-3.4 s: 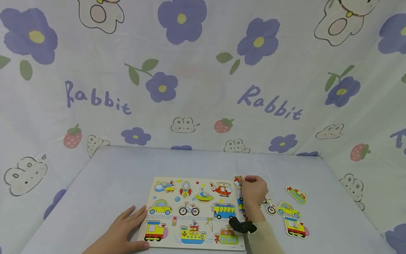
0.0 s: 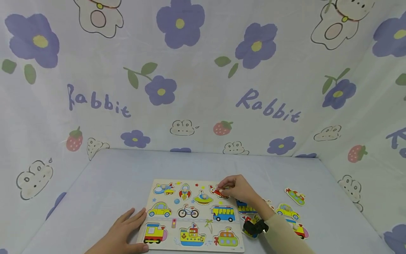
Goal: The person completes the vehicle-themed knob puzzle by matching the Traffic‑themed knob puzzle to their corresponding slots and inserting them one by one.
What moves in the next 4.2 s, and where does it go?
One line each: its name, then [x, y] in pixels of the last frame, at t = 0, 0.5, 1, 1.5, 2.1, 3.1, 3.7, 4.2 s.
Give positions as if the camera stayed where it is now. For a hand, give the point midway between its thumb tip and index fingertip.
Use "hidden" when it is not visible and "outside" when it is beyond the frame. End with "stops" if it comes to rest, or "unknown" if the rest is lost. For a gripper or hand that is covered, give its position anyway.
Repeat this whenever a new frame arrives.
right hand: [221, 184] [221, 183] [221, 184] [221, 183] [221, 183] [222, 182] [263, 188] [284, 194]

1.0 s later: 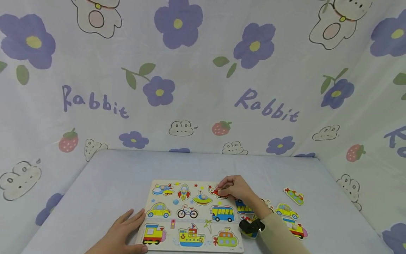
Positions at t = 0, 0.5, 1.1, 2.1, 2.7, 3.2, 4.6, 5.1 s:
right hand: [220, 184] [221, 183] [220, 183] [221, 183] [262, 189] [283, 194] [279, 200] [279, 200]

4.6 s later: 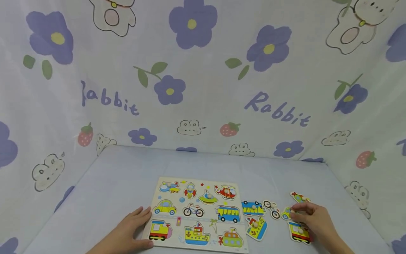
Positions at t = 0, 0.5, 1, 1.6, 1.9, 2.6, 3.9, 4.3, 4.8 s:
yellow car puzzle piece: [292, 215] [292, 215] [292, 215] [292, 214] [292, 213] [292, 212] [257, 209] [223, 208] [188, 206]
right hand: [285, 204] [285, 204] [285, 204] [286, 203] [286, 202] [286, 201] [255, 198] [225, 197] [193, 194]

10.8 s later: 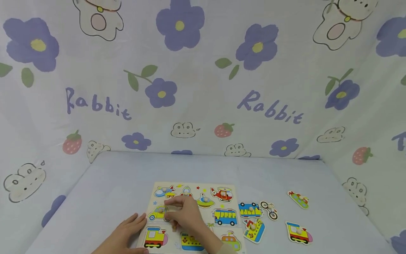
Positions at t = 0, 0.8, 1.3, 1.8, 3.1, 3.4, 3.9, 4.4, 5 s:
bicycle puzzle piece: [269, 210] [269, 210] [269, 210] [269, 210] [270, 210] [269, 210] [267, 208] [258, 208] [230, 208]
right hand: [172, 201] [253, 195] [265, 192] [266, 193] [266, 198] [266, 198] [264, 196] [255, 196] [230, 196]

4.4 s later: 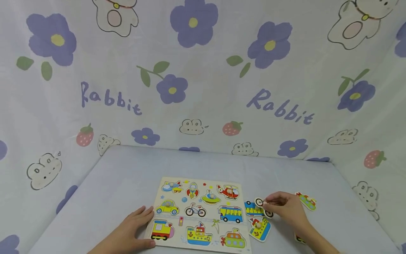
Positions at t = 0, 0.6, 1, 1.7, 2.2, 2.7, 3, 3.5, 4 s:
bicycle puzzle piece: [264, 207] [235, 205] [207, 213] [196, 212] stops
right hand: [261, 195] [236, 193] [210, 200] [198, 202] stops

